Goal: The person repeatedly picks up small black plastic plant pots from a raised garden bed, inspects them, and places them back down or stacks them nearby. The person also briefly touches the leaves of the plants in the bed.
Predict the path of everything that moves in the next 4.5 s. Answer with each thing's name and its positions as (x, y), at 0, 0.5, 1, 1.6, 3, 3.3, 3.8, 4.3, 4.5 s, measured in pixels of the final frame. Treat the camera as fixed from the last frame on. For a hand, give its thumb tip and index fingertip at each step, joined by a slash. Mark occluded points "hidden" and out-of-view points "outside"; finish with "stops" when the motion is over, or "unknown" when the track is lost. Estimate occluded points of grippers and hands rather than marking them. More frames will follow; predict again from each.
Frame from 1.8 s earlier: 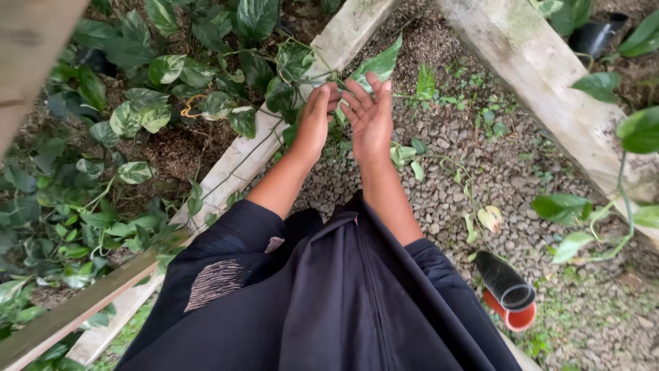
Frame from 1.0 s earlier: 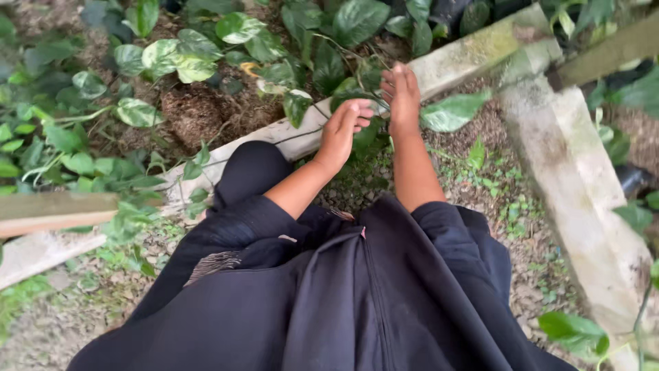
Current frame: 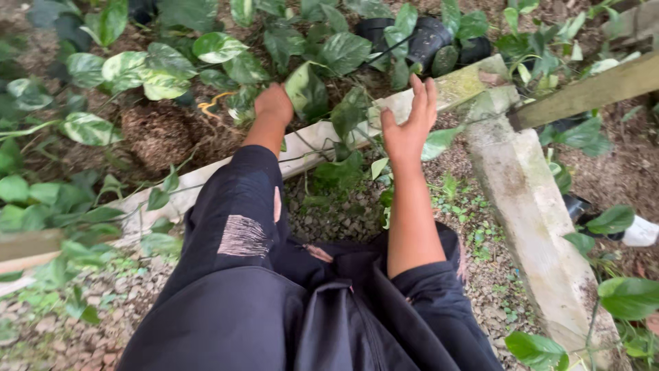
small black plastic pot: hidden hidden (287, 55) (302, 74) (307, 55) (310, 80) (449, 140) outside outside
left hand: (286, 97)/(286, 91) (274, 85)/(273, 83) (261, 52)/(256, 59) (256, 113)/(249, 102) (282, 69)/(289, 68) (278, 86)/(276, 58) (405, 135)/(417, 126) (495, 314)/(497, 327) (477, 307)/(474, 318)
right hand: (388, 111)/(415, 78) (380, 107)/(387, 88) (331, 75)/(324, 77) (294, 93)/(310, 48) (330, 79)/(347, 44) (322, 86)/(326, 60) (484, 152)/(476, 143) outside outside

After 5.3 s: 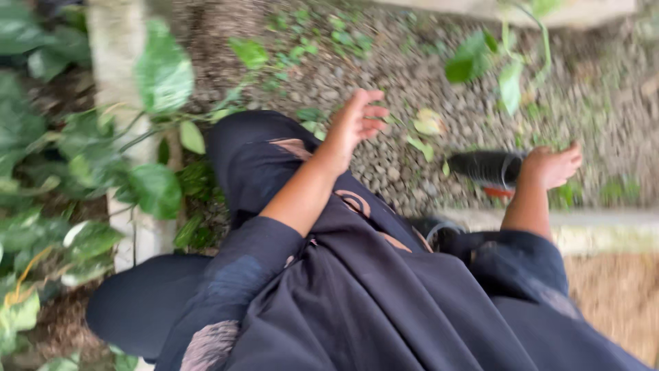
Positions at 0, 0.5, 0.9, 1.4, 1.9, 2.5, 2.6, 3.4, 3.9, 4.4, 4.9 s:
left hand: (358, 93)/(382, 95) (94, 92)/(132, 55) outside (60, 137)/(66, 146) (61, 136)/(18, 140) outside outside outside outside outside/(31, 198) outside
right hand: (549, 146)/(579, 140) (159, 46)/(129, 10) (74, 54)/(50, 28) (79, 76)/(56, 57) (65, 90)/(41, 67) (28, 148)/(4, 141) (24, 161)/outside outside/(2, 133) outside outside outside

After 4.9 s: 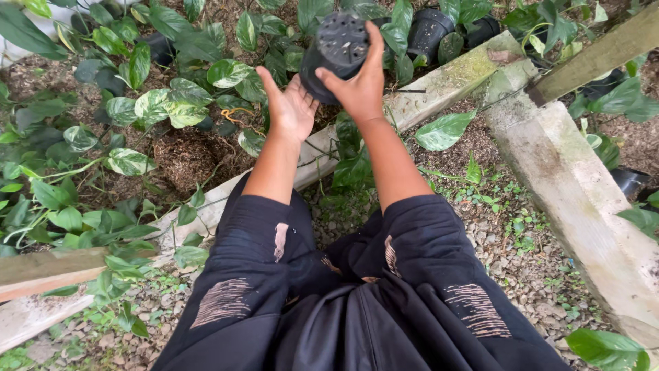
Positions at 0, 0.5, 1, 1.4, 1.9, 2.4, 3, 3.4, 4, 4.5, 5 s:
black plastic pot: (336, 57) (398, 41) (569, 267) outside outside hidden hidden hidden hidden hidden hidden
black plastic pot: (373, 37) (373, 37) (373, 37) (373, 37) (373, 37) (373, 37) (373, 37) (373, 37) (373, 37) (381, 53) (382, 25)
left hand: (252, 65)/(309, 65) (371, 55)/(371, 40) (549, 291)/(571, 297) outside outside (565, 259)/(577, 261) (371, 127)/(374, 120) (381, 40)/(377, 25) (384, 32)/(386, 13) (378, 42)/(379, 34) (369, 52)/(369, 46)
right hand: (322, 68)/(376, 14) (432, 34)/(466, 21) (610, 296)/(606, 285) outside outside (523, 283)/(534, 271) (432, 91)/(429, 86) (412, 116)/(423, 88) (411, 118)/(420, 95) (411, 119)/(418, 98) (408, 116)/(415, 100)

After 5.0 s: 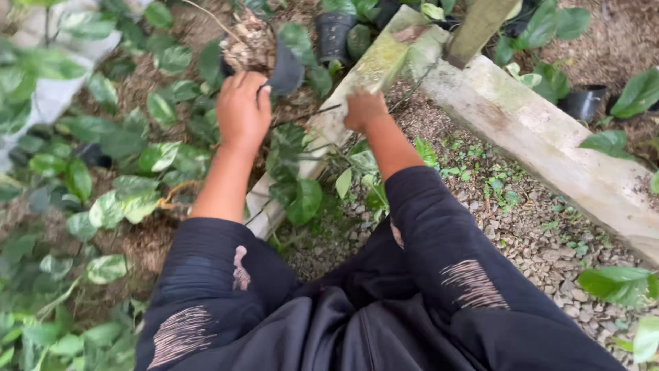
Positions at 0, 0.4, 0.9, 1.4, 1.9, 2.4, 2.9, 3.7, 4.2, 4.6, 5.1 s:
black plastic pot: (264, 64) (281, 62) (270, 69) (262, 75) (274, 73) (244, 79) (275, 92) (341, 56) (578, 338) outside outside
left hand: (266, 91)/(263, 86) (262, 78)/(258, 69) (270, 136)/(256, 121) (221, 94)/(241, 99) (222, 70)/(230, 63) (245, 72)/(242, 73) (316, 138)/(322, 117) (308, 76)/(276, 51) (535, 247)/(547, 225) (528, 303)/(543, 300) (493, 206)/(511, 202)
right hand: (346, 120)/(348, 101) (320, 52)/(323, 35) (281, 78)/(297, 20) (275, 94)/(281, 27) (291, 94)/(299, 22) (296, 76)/(298, 63) (290, 88)/(285, 53) (374, 40)/(379, 30) (622, 327)/(626, 317) outside (528, 345)/(541, 322)

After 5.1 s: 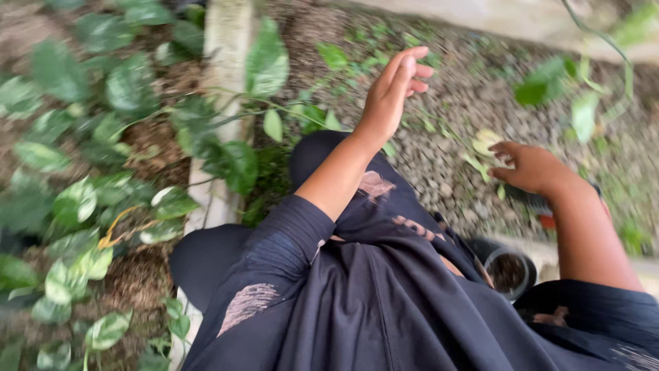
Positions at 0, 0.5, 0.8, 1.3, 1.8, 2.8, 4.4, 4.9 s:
black plastic pot: outside outside outside outside outside (144, 33) outside (124, 3)
left hand: (406, 63)/(422, 53) (192, 42)/(198, 37) outside outside outside (128, 69)/(104, 60) unknown
right hand: (493, 174)/(497, 151) (237, 19)/outside (239, 47)/outside (250, 30)/outside (251, 60)/(231, 3) (171, 15)/(174, 22) outside (150, 24)/outside

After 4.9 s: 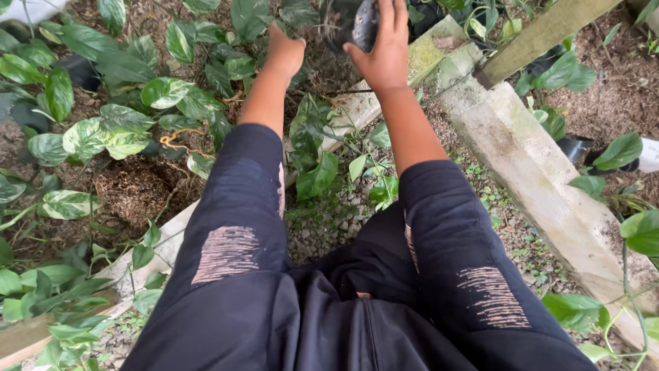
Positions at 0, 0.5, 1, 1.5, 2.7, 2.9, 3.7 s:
black plastic pot: (350, 25) (341, 22) (348, 40) (360, 31) (497, 147) (485, 222) outside
left hand: (306, 30)/(267, 4) (311, 58)/(287, 36) (319, 53)/(304, 33) (344, 61)/(344, 55) (471, 140)/(479, 104) (523, 231)/(525, 222) (483, 259)/(490, 244)
right hand: (347, 47)/outside (336, 51)/outside (342, 59)/outside (386, 52)/(412, 6) (532, 143)/(529, 141) unknown

